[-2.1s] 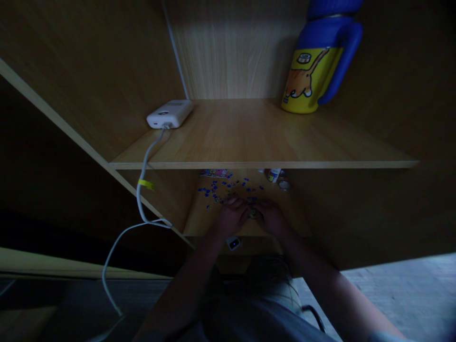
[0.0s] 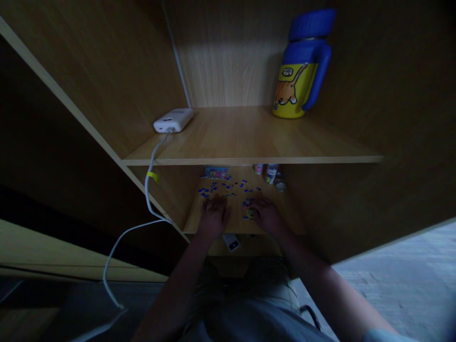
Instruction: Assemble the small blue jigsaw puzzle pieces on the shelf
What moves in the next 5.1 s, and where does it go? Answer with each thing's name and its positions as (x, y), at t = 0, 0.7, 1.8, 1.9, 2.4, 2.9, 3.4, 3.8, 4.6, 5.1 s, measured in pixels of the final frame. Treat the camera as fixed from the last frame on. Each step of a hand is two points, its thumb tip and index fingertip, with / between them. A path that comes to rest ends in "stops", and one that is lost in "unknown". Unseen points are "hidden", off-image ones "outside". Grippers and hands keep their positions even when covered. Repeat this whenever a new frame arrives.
left hand: (228, 211)/(229, 202) (242, 213)/(242, 213) (238, 208)/(242, 207) (237, 207)/(241, 208) (239, 207)/(241, 205) (239, 208)/(240, 205) (238, 208)/(240, 209) stops

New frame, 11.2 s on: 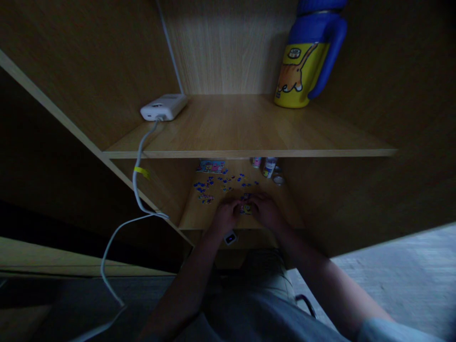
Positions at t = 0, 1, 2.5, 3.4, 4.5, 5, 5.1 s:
left hand: (240, 206)/(245, 206) (240, 206)/(246, 206) (242, 206)/(241, 207) (231, 203)/(237, 202) (242, 205)/(240, 206) (233, 200)/(236, 201) (232, 200)/(235, 201)

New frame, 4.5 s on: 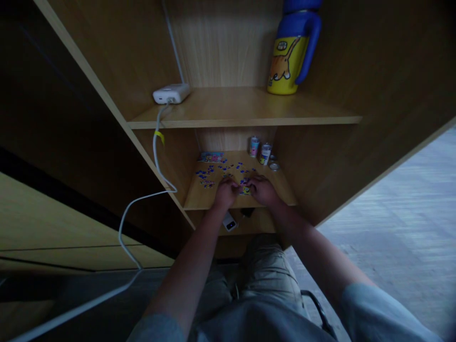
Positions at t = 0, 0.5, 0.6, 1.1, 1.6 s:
left hand: (241, 189)/(238, 189) (232, 185)/(235, 185) (232, 184)/(234, 185) (226, 187)/(230, 187) (205, 190)/(206, 188)

